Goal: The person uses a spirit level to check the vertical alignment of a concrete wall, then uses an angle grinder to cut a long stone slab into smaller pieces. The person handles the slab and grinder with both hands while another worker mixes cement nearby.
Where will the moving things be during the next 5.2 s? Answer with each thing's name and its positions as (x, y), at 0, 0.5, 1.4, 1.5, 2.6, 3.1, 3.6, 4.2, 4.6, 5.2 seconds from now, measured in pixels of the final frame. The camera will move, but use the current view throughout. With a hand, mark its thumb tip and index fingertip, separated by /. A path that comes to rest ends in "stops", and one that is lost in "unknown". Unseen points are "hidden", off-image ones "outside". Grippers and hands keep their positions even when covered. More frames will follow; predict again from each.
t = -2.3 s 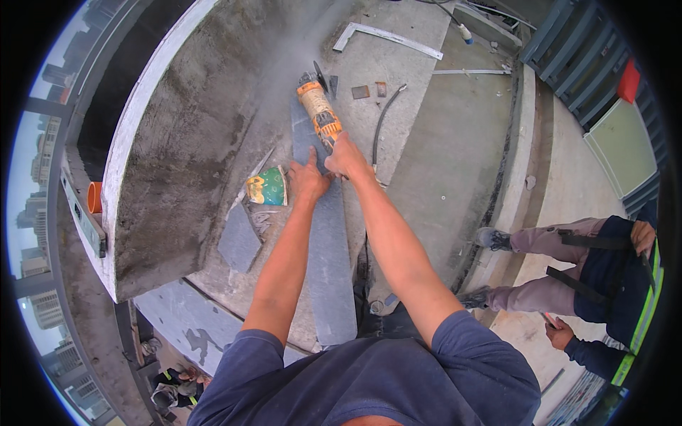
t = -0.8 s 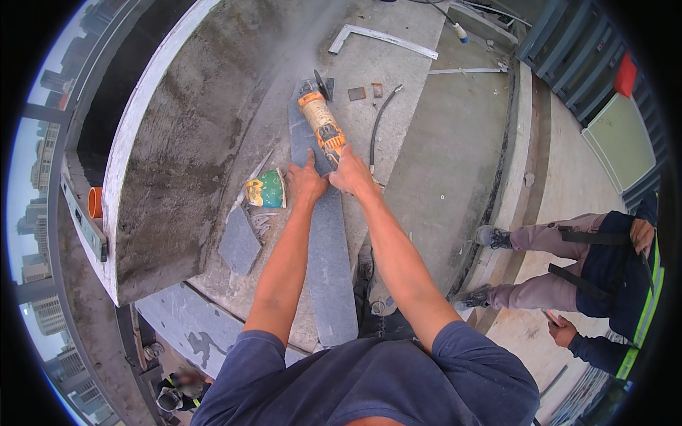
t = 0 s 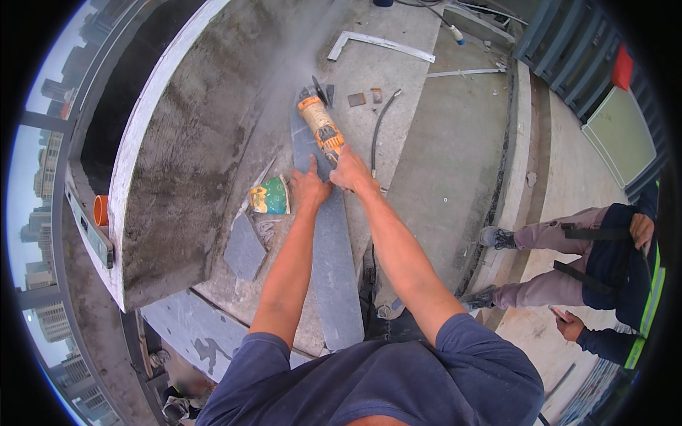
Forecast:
orange angle grinder: (320, 121) (337, 140) (419, 232) (431, 235) (476, 167) (471, 163) (473, 167) (467, 165) (463, 165) (463, 161)
narrow stone offcut: hidden hidden hidden hidden hidden hidden (363, 41) (384, 37) (370, 56) (382, 48)
wedge-shaped stone offcut: hidden hidden hidden hidden hidden hidden (363, 68) (386, 72) (369, 75) (409, 91)
left hand: (331, 183)/(310, 156) (334, 180)/(311, 154) (444, 252)/(432, 239) (455, 253)/(441, 241) (331, 99)/(326, 90) (327, 93)/(326, 87) (353, 63)/(353, 52) (371, 64)/(377, 51) (363, 67)/(360, 60) (403, 79)/(394, 67)
right hand: (337, 177)/(349, 152) (349, 197)/(365, 177) (436, 290)/(451, 266) (447, 290)/(461, 265) (466, 209)/(478, 193) (464, 202)/(477, 185) (464, 204)/(479, 187) (462, 203)/(477, 184) (459, 203)/(475, 186) (458, 199)/(473, 181)

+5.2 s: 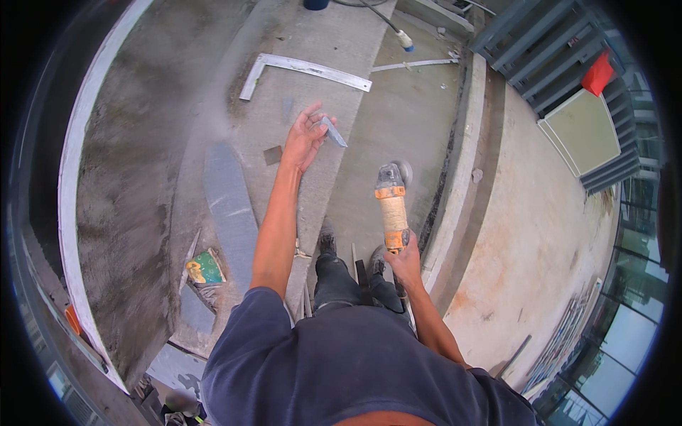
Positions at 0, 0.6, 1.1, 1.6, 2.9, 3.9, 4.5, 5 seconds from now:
orange angle grinder: (393, 208) (402, 198) (390, 209) (377, 202) (395, 203) (385, 208) (382, 214) (346, 166)
wedge-shaped stone offcut: (335, 132) (313, 152) (325, 161) (329, 164) (325, 155) stops
left hand: (325, 126)/(317, 104) (306, 154)/(301, 141) (316, 171)/(312, 160) (321, 173)/(318, 162) (304, 141)/(290, 127) (398, 218)/(386, 220) (358, 219)/(352, 203) (307, 238)/(293, 226)
right hand: (386, 253)/(404, 228) (393, 245)/(407, 219) (391, 251)/(404, 229) (373, 247)/(380, 229) (382, 250)/(390, 234) (382, 253)/(395, 233) (369, 250)/(375, 257) (343, 193)/(349, 193)

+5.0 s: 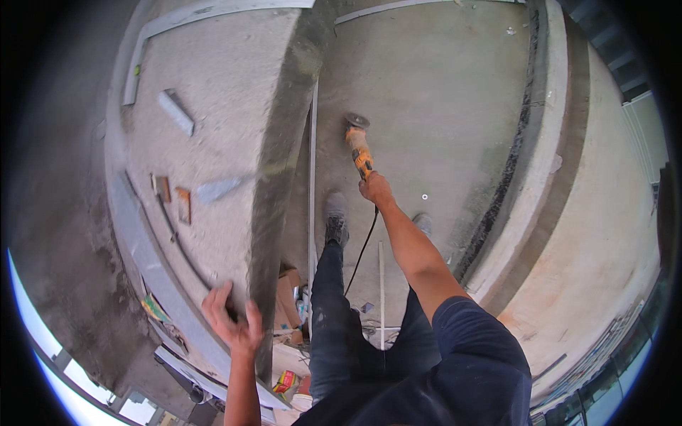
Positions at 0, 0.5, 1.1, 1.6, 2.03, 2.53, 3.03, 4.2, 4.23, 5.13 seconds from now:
orange angle grinder: (359, 146) (352, 133) (349, 139) (360, 170) stops
long gray stone slab: (158, 272) (158, 272) (158, 272) (158, 272) (158, 272) (201, 289) (185, 263) (208, 314) stops
narrow stone offcut: (177, 112) (177, 112) (177, 112) (177, 112) (177, 112) (177, 112) (177, 112) (226, 246) (217, 266) (106, 377)
wedge-shaped stone offcut: (218, 189) (218, 189) (218, 189) (218, 189) (218, 189) (218, 189) (218, 189) (254, 247) (247, 268) (105, 369)
left hand: (249, 301)/(225, 284) (237, 324)/(205, 306) (243, 333)/(210, 318) (262, 301)/(236, 282) (246, 318)/(215, 300) (259, 351)/(210, 341) (246, 320)/(195, 309) (437, 373)/(435, 371) (435, 372)/(433, 369) (360, 374)/(363, 369)
right hand: (360, 182)/(371, 181) (359, 182)/(367, 173) (359, 186)/(366, 173) (370, 222)/(380, 203) (350, 296)/(351, 292) (202, 253)/(180, 227) (199, 88)/(204, 56) (232, 240)/(227, 216) (227, 261)/(221, 236) (107, 375)/(98, 368)

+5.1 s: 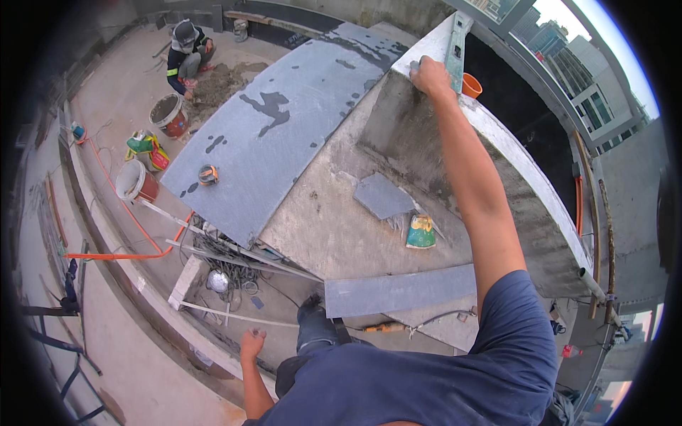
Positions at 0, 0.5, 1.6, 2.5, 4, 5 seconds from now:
long gray stone slab: (410, 291) (410, 291) (434, 281) (442, 264) (423, 277) (421, 274)
wedge-shaped stone offcut: (416, 71) (429, 76) hidden hidden hidden hidden
black flexible hose: (439, 316) (439, 316) (439, 316) (438, 309) (542, 346) hidden
left hand: (265, 333)/(258, 329) (303, 273)/(308, 262) (413, 303)/(429, 272) (424, 273)/(429, 262) (436, 267)/(411, 261) (434, 267)/(410, 259)
right hand: (413, 69)/(424, 63) (367, 220)/(363, 225) (397, 346)/(391, 349) (454, 306)/(472, 311) (546, 330)/(553, 333) (458, 320)/(468, 310)

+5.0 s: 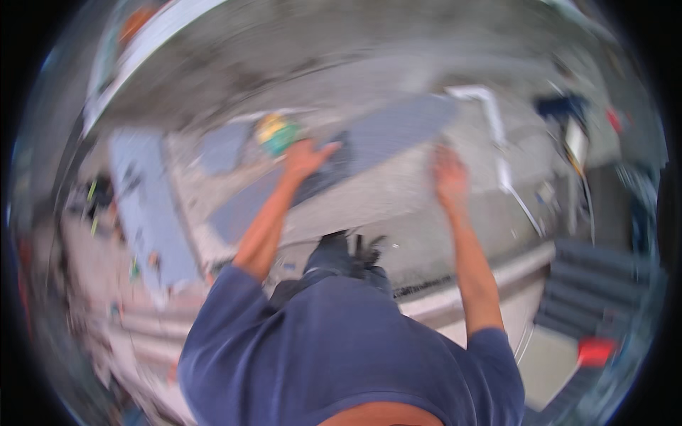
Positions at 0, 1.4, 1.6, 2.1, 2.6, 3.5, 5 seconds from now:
orange angle grinder: (397, 207) (397, 207) (397, 207) hidden hidden hidden (399, 183)
long gray stone slab: (336, 160) (352, 189) (376, 183) (316, 158) (320, 238) (342, 170) hidden
left hand: (337, 146)/(313, 156) (363, 186)/(337, 183) (364, 193)/(335, 194) (318, 250)/(329, 247) (314, 245)/(321, 232) (302, 201)/(317, 193) (314, 174)/(294, 135)
right hand: (434, 168)/(439, 149) (386, 183)/(385, 173) (405, 182)/(408, 162) (378, 242)/(377, 221) (337, 244)/(366, 223) (315, 179)/(326, 160) (382, 202)/(391, 204)

